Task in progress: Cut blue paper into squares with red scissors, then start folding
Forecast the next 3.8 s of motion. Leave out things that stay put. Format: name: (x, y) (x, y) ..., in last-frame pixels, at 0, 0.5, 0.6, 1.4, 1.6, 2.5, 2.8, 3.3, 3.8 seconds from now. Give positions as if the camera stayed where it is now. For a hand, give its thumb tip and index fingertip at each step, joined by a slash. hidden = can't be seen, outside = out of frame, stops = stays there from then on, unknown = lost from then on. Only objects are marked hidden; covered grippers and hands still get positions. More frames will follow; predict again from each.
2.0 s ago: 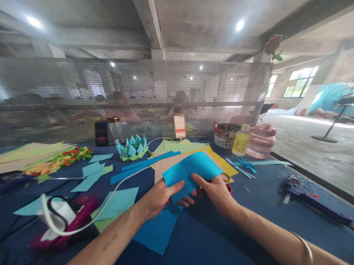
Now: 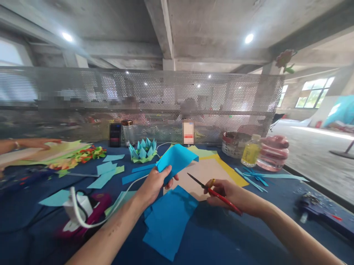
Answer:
blue paper square: (173, 161) (178, 165) (179, 166) (180, 167) (181, 167) (182, 170) (182, 170) (182, 170) (185, 173)
left hand: (177, 165)/(176, 176) (182, 169)/(186, 182) (182, 170)/(187, 183) (186, 172)/(186, 187) (185, 172)/(186, 185) (187, 173)/(188, 182) (187, 174)/(188, 182) (186, 173)/(187, 184) (189, 178)/(190, 188)
right hand: (207, 200)/(206, 196) (208, 185)/(210, 194) (208, 184)/(209, 193) (206, 185)/(207, 194) (206, 185)/(206, 195) (203, 187)/(211, 198) (203, 187)/(212, 199) (203, 187)/(210, 198) (205, 185)/(213, 201)

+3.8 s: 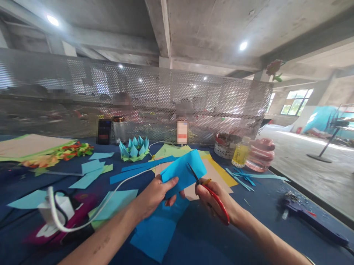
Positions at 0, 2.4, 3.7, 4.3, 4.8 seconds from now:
red-handled scissors: (207, 191) (211, 193) (209, 191) (214, 183) (212, 185)
blue paper square: (178, 172) (182, 181) (190, 216) (187, 186) (187, 188)
left hand: (181, 178)/(182, 187) (187, 183)/(191, 192) (191, 214)/(183, 234) (188, 180)/(187, 188) (198, 190)/(197, 196)
right hand: (197, 184)/(204, 200) (198, 185)/(204, 198) (193, 195)/(198, 199) (200, 178)/(206, 187) (198, 181)/(200, 187)

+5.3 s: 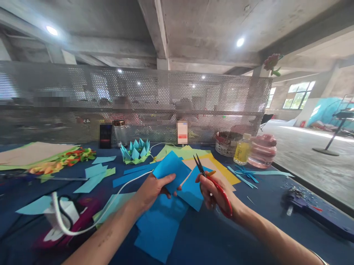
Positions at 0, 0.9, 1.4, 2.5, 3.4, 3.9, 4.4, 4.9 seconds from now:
red-handled scissors: (209, 181) (206, 190) stops
blue paper square: (172, 170) (172, 171) (172, 172) (172, 172) (172, 173) (175, 177) (176, 177) (178, 182)
left hand: (180, 174)/(180, 180) (179, 176)/(179, 185) (180, 176)/(178, 184) (179, 177)/(180, 183) (179, 178)/(179, 186) (183, 180)/(182, 186) (183, 181)/(182, 189) (186, 185)/(185, 193)
right hand: (201, 175)/(201, 186) (194, 189)/(203, 197) (195, 190)/(205, 198) (194, 189)/(206, 199) (195, 191)/(205, 200) (195, 191)/(208, 202) stops

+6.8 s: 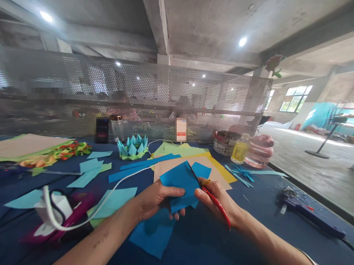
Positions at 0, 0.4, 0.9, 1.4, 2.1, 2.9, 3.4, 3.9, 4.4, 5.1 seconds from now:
red-handled scissors: (205, 190) (205, 190) (205, 190) (205, 190) (205, 189) (241, 164) (244, 162) (212, 176) (206, 179) (207, 178)
blue paper square: (180, 184) (180, 185) (181, 186) (184, 190) (183, 190) (180, 184) (177, 182) (167, 186) (157, 200) (178, 188)
left hand: (187, 190)/(188, 199) (187, 191)/(189, 199) (188, 191)/(191, 196) (190, 195)/(191, 205) (190, 195)/(189, 207) (188, 188)/(186, 200) (186, 185)/(185, 196) (170, 192)/(167, 183) (155, 195)/(141, 188) (189, 180)/(183, 184)
right hand: (194, 190)/(205, 200) (195, 189)/(208, 200) (195, 192)/(200, 202) (195, 189)/(206, 199) (195, 188)/(207, 198) (245, 144)/(239, 155) (252, 145)/(246, 152) (204, 175)/(205, 170) stops

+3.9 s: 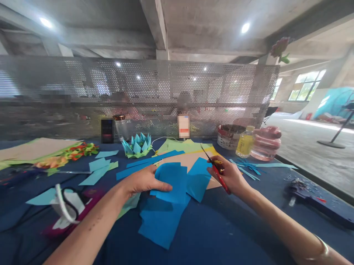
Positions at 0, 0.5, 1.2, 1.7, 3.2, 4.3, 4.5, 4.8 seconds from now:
red-handled scissors: (216, 170) (210, 174) (211, 172) (213, 170) (212, 176) stops
blue paper square: (171, 182) (162, 195) (182, 183) hidden hidden hidden hidden hidden
blue paper strip: (199, 179) (199, 179) (199, 179) (210, 174) (197, 163) (195, 174) (195, 177) (193, 177)
left hand: (174, 187)/(170, 178) (160, 190)/(146, 184) (192, 175)/(186, 179) unknown
right hand: (208, 169)/(208, 164) (207, 172)/(205, 167) (209, 171)/(207, 167) (212, 170)/(210, 166) (200, 178)/(205, 177) (201, 176)/(204, 169) stops

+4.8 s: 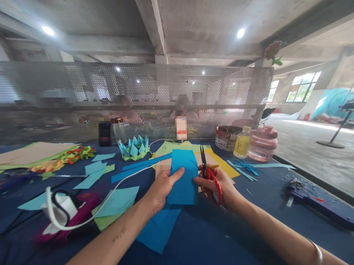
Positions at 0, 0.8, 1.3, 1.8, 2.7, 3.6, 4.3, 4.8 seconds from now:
red-handled scissors: (207, 174) (207, 174) (207, 173) (208, 176) (219, 168) stops
blue paper strip: (183, 175) (185, 170) (184, 169) (188, 172) (202, 156) (199, 158) stops
left hand: (186, 166)/(190, 169) (181, 162)/(184, 162) (182, 162)/(187, 164) (185, 165)/(190, 167) (195, 175)/(203, 177) (191, 169)/(197, 165) (188, 166)/(195, 163) (189, 166)/(196, 164)
right hand: (195, 177)/(200, 170) (195, 177)/(200, 171) (195, 176)/(201, 174) (195, 178)/(203, 173) (209, 163)/(217, 165) stops

